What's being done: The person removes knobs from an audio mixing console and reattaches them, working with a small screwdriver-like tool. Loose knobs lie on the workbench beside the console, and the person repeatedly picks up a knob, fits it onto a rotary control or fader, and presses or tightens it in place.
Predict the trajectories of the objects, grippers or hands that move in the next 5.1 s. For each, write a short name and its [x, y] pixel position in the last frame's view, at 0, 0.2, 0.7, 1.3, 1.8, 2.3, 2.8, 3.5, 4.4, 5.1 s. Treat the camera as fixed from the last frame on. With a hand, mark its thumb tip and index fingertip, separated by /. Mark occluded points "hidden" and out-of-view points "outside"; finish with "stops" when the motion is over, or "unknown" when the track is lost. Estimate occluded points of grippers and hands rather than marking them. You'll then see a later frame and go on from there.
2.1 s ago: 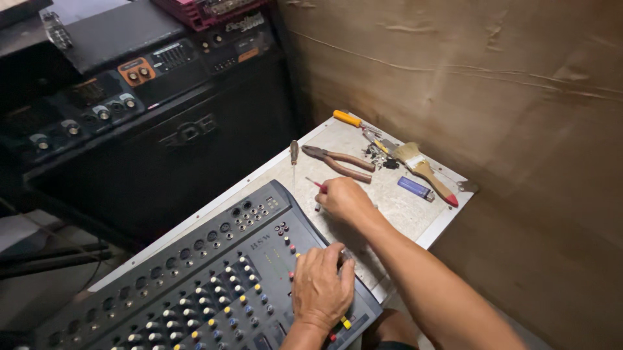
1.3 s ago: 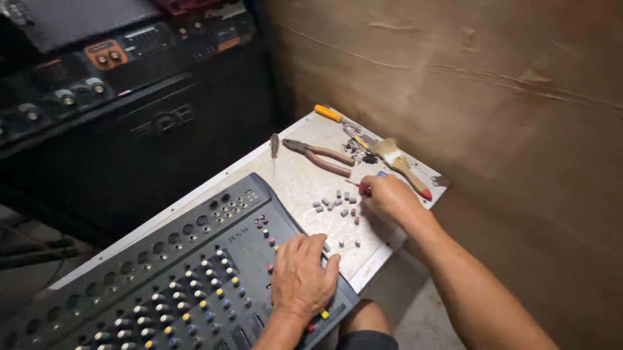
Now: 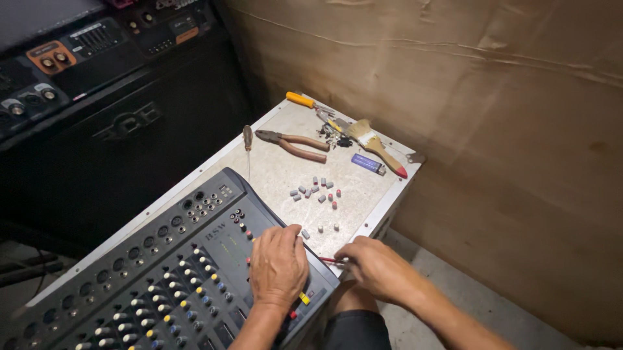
red and clear tester screwdriver: [336, 261] [322, 252] [289, 218] [321, 250] stops
left hand: [299, 240]/[298, 228] [297, 239]/[298, 226] [294, 239]/[294, 224] [300, 244]/[303, 224] [304, 245]/[307, 234] stops
right hand: [348, 265]/[338, 258] [333, 255]/[325, 247] [299, 219]/[299, 216] [321, 232]/[324, 226] [338, 222]/[335, 215] [342, 201]/[333, 184] [323, 202]/[317, 197] [350, 228]/[349, 214] [323, 226]/[325, 220] [338, 209]/[335, 187]

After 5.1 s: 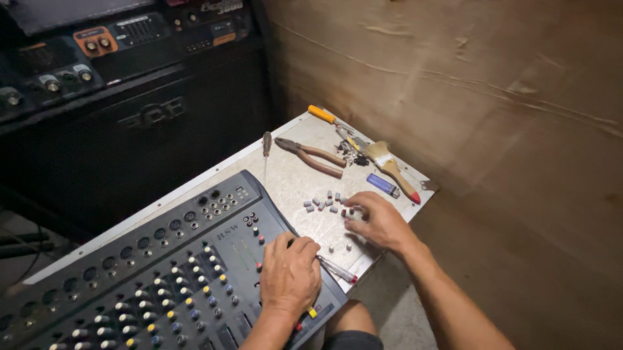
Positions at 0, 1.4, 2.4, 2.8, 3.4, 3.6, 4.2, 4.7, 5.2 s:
red and clear tester screwdriver: [332, 266] [332, 266] [332, 266] [330, 269] [351, 245] [313, 248] outside outside [287, 333]
left hand: [314, 259]/[317, 250] [315, 258]/[317, 249] [313, 256]/[315, 246] [315, 256]/[316, 249] [278, 334]/[283, 327] outside/[257, 349] outside outside outside
right hand: [349, 226]/[348, 205] [338, 206]/[338, 199] [350, 251]/[349, 244] [343, 276]/[343, 263] [368, 255]/[372, 236] [341, 255]/[346, 238] outside outside [291, 305]/[296, 313]

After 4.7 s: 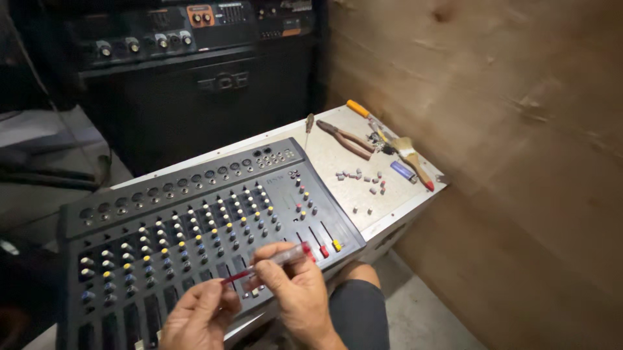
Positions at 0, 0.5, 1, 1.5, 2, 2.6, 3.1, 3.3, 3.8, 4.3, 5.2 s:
red and clear tester screwdriver: [273, 261] [318, 251] [297, 254] [340, 230] [346, 214] [351, 201] [361, 198] [364, 206] [345, 227] [286, 280] [297, 281]
small gray knob with white cap: [355, 210] [355, 210] [355, 210] [355, 210] [355, 210] hidden hidden hidden hidden [245, 299] [228, 309]
left hand: [210, 287]/[218, 284] [265, 272]/[275, 290] [237, 272]/[254, 298] [199, 283]/[238, 308] [236, 279]/[256, 304] [268, 276]/[280, 301] [281, 267]/[288, 292] [277, 275]/[284, 300] [275, 285]/[280, 301] [234, 313]/[235, 303] [226, 317]/[221, 308]
right hand: [261, 267]/[260, 256] [317, 240]/[320, 248] [291, 262]/[286, 252] [331, 226]/[331, 223] [389, 208]/[388, 208] [345, 208]/[354, 201] [353, 199]/[357, 200] [352, 204]/[356, 207] [324, 226]/[322, 226] [263, 296]/[261, 292] [308, 258]/[281, 279]

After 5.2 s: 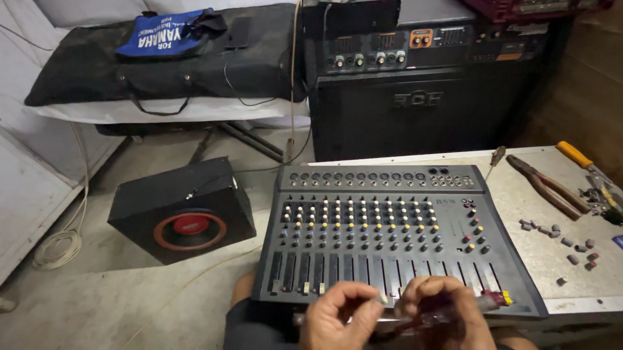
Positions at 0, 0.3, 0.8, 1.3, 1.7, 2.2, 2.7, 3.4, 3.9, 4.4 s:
red and clear tester screwdriver: [453, 311] [448, 322] [419, 324] [409, 335] [408, 335] [408, 336] [420, 333] [419, 319] [411, 322] [413, 325]
small gray knob with white cap: [383, 298] [356, 279] [350, 280] [350, 282] [354, 283] [358, 285] [357, 291] [363, 291] [372, 296] [359, 290]
left hand: [377, 304]/[374, 294] [348, 287]/[351, 277] [337, 276]/[346, 272] [333, 274]/[347, 286] [337, 275]/[352, 283] [339, 279]/[353, 281] [340, 283]/[350, 284] [350, 289]/[353, 282] [359, 297]/[363, 287] [348, 289]/[353, 279]
right hand: [468, 295]/[431, 300] [485, 315]/[435, 307] [411, 326]/[423, 311] [400, 335]/[416, 323] [400, 333]/[415, 321] [392, 326]/[408, 314] [400, 322]/[407, 315] [384, 310]/[402, 299] [374, 311]/[392, 301] [398, 330]/[395, 302]

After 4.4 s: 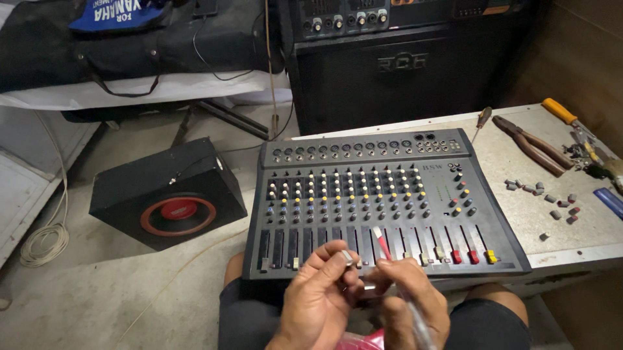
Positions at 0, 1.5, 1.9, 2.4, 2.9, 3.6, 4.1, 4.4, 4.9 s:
red and clear tester screwdriver: [401, 287] [343, 206] [348, 213] [347, 217] [349, 216] [357, 227] [360, 236] stops
left hand: [336, 258]/[341, 248] [289, 172]/[286, 167] [297, 175]/[296, 172] [296, 176]/[295, 172] [286, 180]/[291, 169] [298, 166]/[298, 170] stops
right hand: [387, 293]/[382, 266] [327, 198]/[327, 193] [334, 206]/[333, 201] [334, 210]/[334, 204] [336, 207]/[335, 204] [341, 217]/[342, 210] [343, 226]/[346, 221] [347, 227]/[349, 224] [349, 227]/[352, 222]

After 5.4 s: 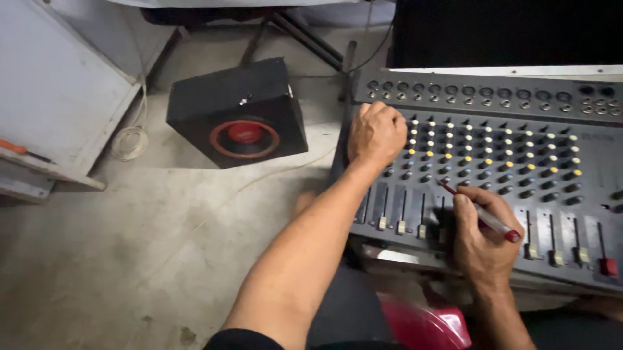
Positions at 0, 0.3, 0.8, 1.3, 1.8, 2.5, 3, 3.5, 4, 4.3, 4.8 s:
red and clear tester screwdriver: [482, 214] [481, 215] [477, 218] [473, 217] [475, 218] outside outside outside outside outside outside
left hand: [403, 107]/[402, 113] [405, 109]/[403, 115] [404, 114]/[402, 118] [402, 118]/[400, 121] [401, 118]/[399, 121] [380, 102]/[383, 88] [387, 111]/[383, 100] [575, 234]/[589, 217] [610, 264]/[618, 226] [615, 265]/[622, 231] [622, 253]/[622, 224]
right hand: [462, 198]/[464, 192] [462, 200]/[462, 195] [456, 202]/[459, 197] [456, 201]/[458, 196] [456, 201]/[458, 195] [619, 221]/[622, 211] outside outside outside outside outside

